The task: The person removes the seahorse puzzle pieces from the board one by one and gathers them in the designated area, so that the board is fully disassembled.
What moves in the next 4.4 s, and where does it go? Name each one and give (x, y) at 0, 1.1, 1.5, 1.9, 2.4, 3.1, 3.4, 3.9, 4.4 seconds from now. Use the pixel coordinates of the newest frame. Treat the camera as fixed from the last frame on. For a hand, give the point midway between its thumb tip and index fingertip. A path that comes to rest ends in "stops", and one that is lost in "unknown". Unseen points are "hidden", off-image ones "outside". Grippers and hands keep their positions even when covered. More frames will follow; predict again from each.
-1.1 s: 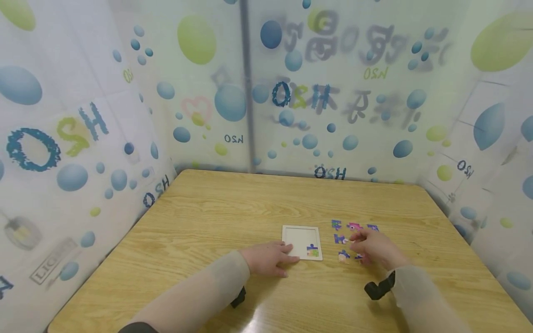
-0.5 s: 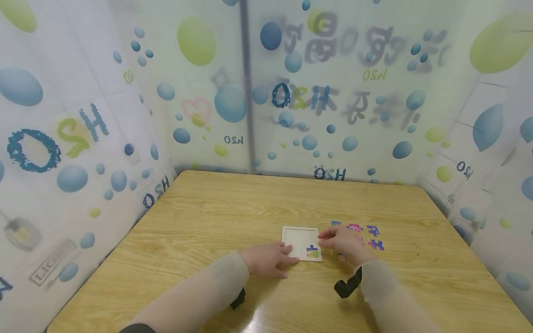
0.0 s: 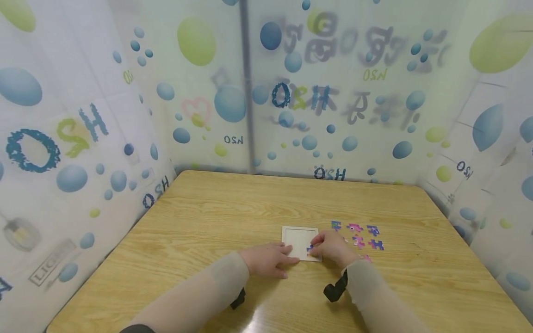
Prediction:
blue and yellow-green jigsaw piece: (311, 252) (311, 250) (311, 250) (311, 250) (311, 250) (311, 250) (311, 250) (314, 250) (336, 248)
right hand: (306, 250) (306, 250) (307, 249) (308, 249) (308, 250) (309, 249) (308, 247) (310, 244) (331, 243)

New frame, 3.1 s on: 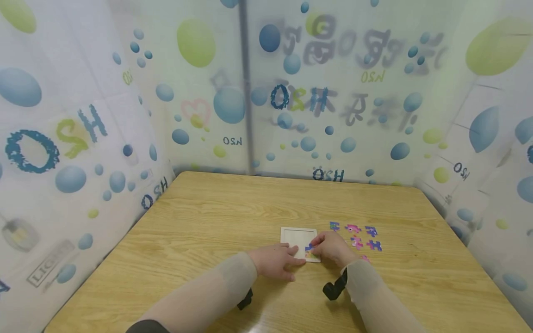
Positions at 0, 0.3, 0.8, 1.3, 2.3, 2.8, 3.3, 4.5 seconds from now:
blue and yellow-green jigsaw piece: (310, 251) (310, 251) (312, 251) (335, 249) (383, 259) (383, 262) (383, 261) hidden
right hand: (307, 249) (306, 248) (308, 245) (329, 244) (379, 254) stops

